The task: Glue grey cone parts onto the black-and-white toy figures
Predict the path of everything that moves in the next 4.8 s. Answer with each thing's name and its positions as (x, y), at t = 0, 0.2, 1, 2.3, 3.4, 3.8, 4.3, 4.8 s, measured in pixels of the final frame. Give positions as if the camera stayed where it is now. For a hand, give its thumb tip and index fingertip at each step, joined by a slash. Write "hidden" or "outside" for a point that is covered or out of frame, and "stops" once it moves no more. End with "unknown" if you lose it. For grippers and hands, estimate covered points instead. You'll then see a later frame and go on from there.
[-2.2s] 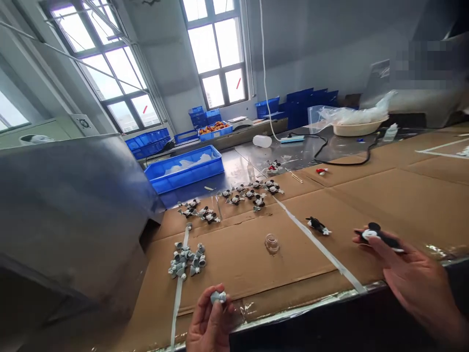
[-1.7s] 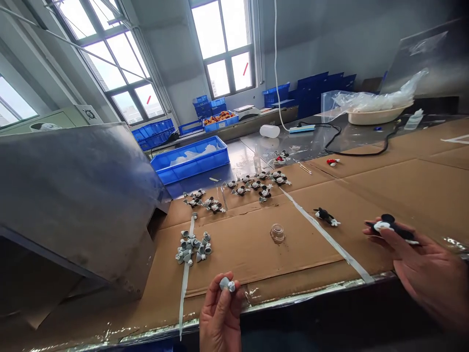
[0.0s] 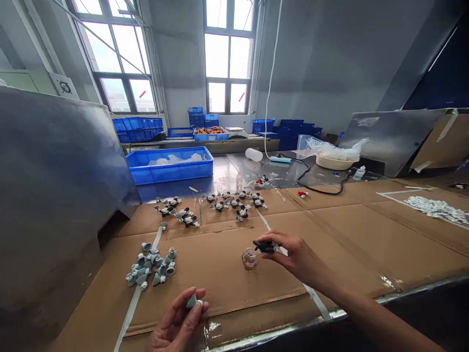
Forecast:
black-and-white toy figure: (267, 246) (265, 249) (262, 252) (261, 252) (258, 253) (264, 245) (289, 279) (266, 330)
grey cone part: hidden hidden (199, 302) (199, 303) (199, 303) (200, 304) (211, 319) (223, 335)
right hand: (260, 251)/(257, 245) (260, 252)/(256, 246) (261, 252)/(255, 249) (259, 253)/(253, 249) (256, 253)/(252, 251) (258, 252)/(257, 246) (283, 279)/(278, 276) (257, 339)/(256, 314)

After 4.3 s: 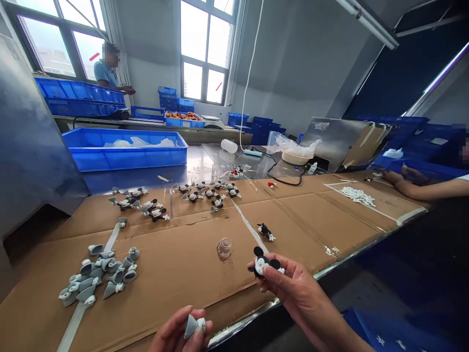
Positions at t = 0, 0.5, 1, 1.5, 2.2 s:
black-and-white toy figure: (265, 266) (244, 324) (229, 322) stops
grey cone part: (181, 326) (195, 341) (195, 338) (197, 332) (200, 330)
right hand: (260, 267)/(254, 264) (234, 337)/(233, 309) (220, 334)/(220, 309) (222, 333)/(221, 310) (222, 338)/(220, 310)

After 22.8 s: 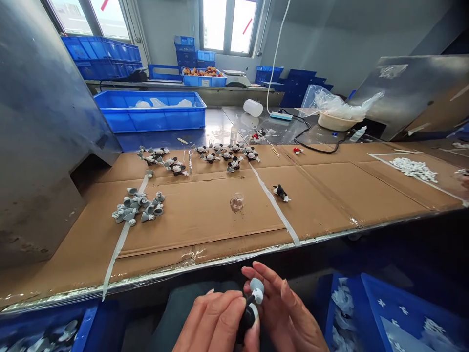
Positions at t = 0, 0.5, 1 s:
black-and-white toy figure: hidden (249, 296) (248, 267)
grey cone part: hidden (245, 269) (224, 259)
right hand: (281, 280)/(252, 267) (270, 319)/(242, 276) (246, 269)/(234, 252)

